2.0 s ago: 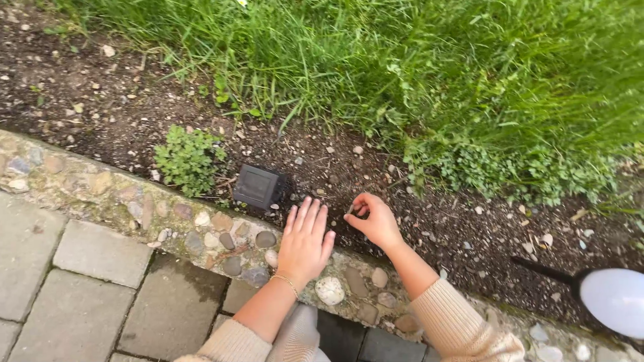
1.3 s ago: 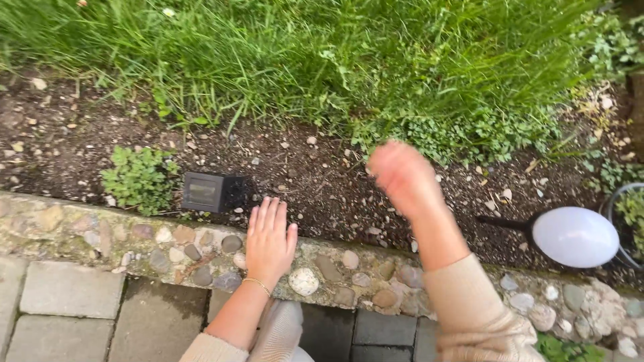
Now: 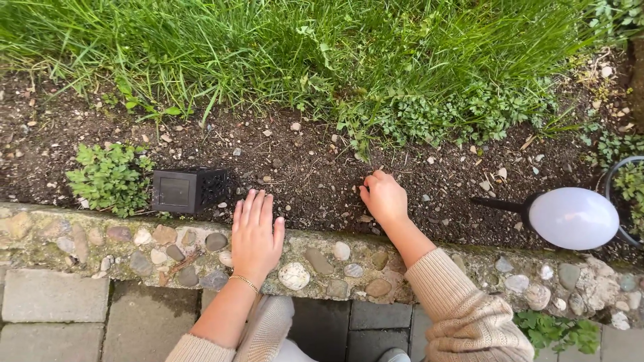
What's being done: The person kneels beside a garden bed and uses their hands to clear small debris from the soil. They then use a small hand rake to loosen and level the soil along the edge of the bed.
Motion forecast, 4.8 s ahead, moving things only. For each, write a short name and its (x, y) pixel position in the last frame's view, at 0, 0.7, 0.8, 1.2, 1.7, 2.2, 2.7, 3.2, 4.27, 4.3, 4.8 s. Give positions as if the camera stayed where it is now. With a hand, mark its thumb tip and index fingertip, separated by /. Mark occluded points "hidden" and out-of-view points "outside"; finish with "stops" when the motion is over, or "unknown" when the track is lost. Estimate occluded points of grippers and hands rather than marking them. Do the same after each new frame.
flat pinkish-grey stone: (365, 218) (365, 218) (365, 218) (365, 218) (364, 218) (362, 214) (346, 206) hidden hidden hidden hidden
right hand: (362, 189)/(368, 188) (390, 166)/(384, 168) (430, 118)/(408, 118) (381, 204)/(380, 200) (371, 226)/(373, 218) (370, 222)/(371, 219) (360, 205)/(364, 206) (326, 177)/(326, 162) (290, 126)/(295, 122) (289, 126)/(295, 123) (303, 203)/(305, 201)

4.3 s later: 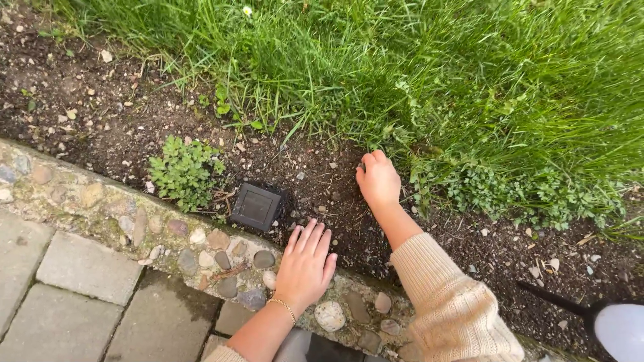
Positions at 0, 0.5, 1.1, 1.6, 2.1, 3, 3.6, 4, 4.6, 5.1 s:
right hand: (360, 167)/(365, 165) (358, 248)/(361, 246) (448, 207)/(447, 193) (371, 220)/(364, 211) (336, 172)/(340, 167) (347, 180)/(351, 179) (490, 217)/(496, 220) (452, 231)/(450, 237) (414, 209)/(424, 214) (421, 219)/(424, 229)

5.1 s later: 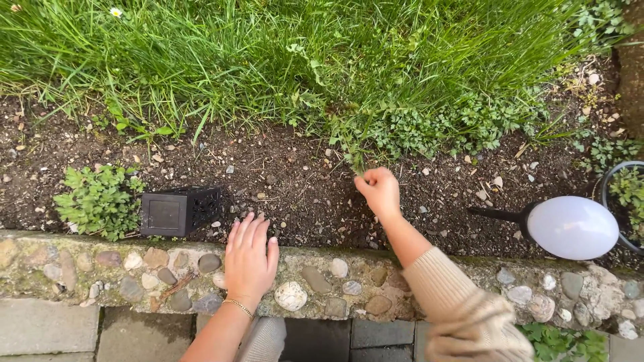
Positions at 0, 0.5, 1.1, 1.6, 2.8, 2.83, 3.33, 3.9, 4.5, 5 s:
pale blue-grey stone: (404, 246) (404, 246) (404, 246) hidden (364, 243) (365, 240) hidden hidden hidden hidden
right hand: (356, 180)/(361, 189) (439, 140)/(437, 133) (421, 209)/(428, 234) (398, 245)/(414, 247) (365, 237)/(372, 244) (363, 228)/(371, 238) (364, 181)/(363, 174) (385, 214)/(383, 207) (384, 221)/(386, 222) (392, 170)/(386, 163)

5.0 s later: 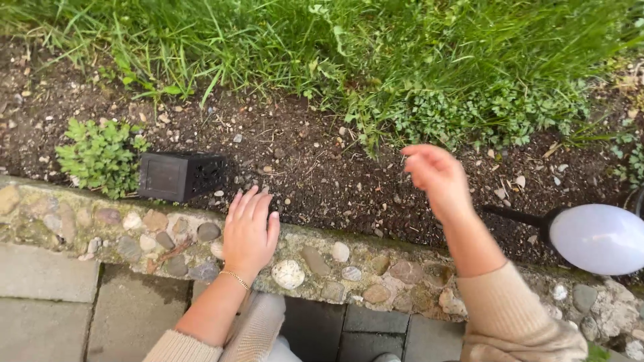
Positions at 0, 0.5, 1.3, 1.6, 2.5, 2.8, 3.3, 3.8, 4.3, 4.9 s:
left hand: (275, 210)/(270, 199) (275, 212)/(269, 199) (275, 213)/(270, 201) (273, 209)/(270, 193) (270, 213)/(263, 204) (270, 213)/(264, 206) (273, 214)/(265, 206) (275, 212)/(269, 211) stops
right hand: (410, 160)/(404, 152) (361, 190)/(363, 186) (366, 196)/(365, 196) (365, 205)/(358, 207) (298, 204)/(295, 194) (286, 207)/(286, 201) (282, 209)/(289, 204) (419, 131)/(420, 107) (394, 213)/(392, 206) (391, 210)/(393, 207)

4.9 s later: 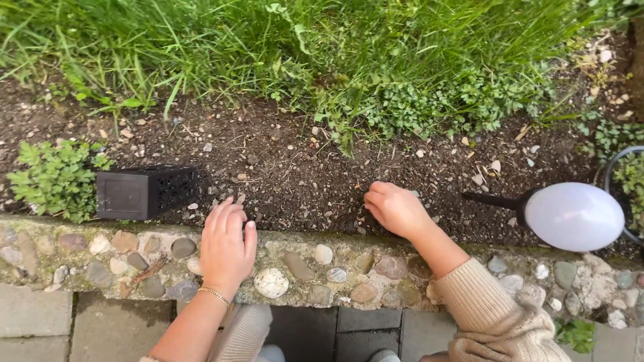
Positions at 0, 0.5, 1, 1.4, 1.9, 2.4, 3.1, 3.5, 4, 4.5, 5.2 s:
left hand: (252, 221)/(246, 223) (252, 221)/(245, 223) (250, 218)/(247, 214) (253, 216)/(249, 213) (254, 215)/(248, 210) (253, 214)/(249, 208) (250, 219)/(247, 212) (253, 217)/(247, 215) (253, 219)/(246, 215) (253, 219)/(247, 214) (255, 215)/(245, 208)
right hand: (367, 206)/(369, 202) (373, 220)/(378, 220) (452, 147)/(449, 125) (434, 160)/(434, 156) (418, 144)/(424, 148) (427, 146)/(427, 155) (439, 104)/(418, 121) (343, 211)/(340, 202) (334, 215)/(332, 209) (332, 215)/(335, 214) (351, 126)/(353, 115)

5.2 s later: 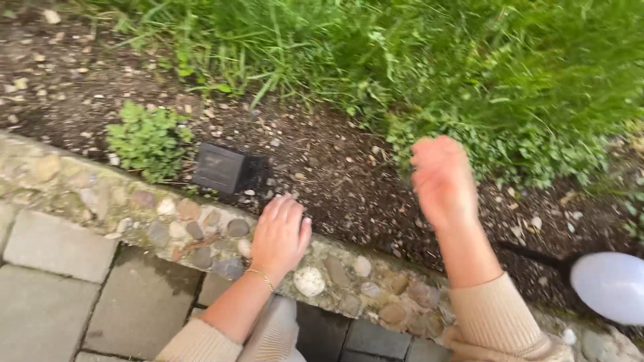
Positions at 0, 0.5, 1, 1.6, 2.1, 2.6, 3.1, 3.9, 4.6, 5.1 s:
small tan pebble: (299, 176) (299, 176) (299, 176) (299, 176) (300, 172) (302, 168) (356, 225) hidden hidden hidden
left hand: (311, 219)/(302, 209) (309, 219)/(301, 208) (308, 219)/(301, 208) (306, 217)/(297, 205) (294, 219)/(288, 213) (293, 220)/(287, 213) (291, 219)/(286, 212) (307, 220)/(302, 213) stops
right hand: (433, 160)/(436, 150) (312, 172)/(320, 159) (313, 181)/(320, 179) (304, 176)/(303, 169) (292, 169)/(299, 173) (295, 170)/(299, 169) (341, 234)/(338, 234) (471, 173)/(463, 156) (408, 238)/(398, 231) (378, 220)/(374, 211)

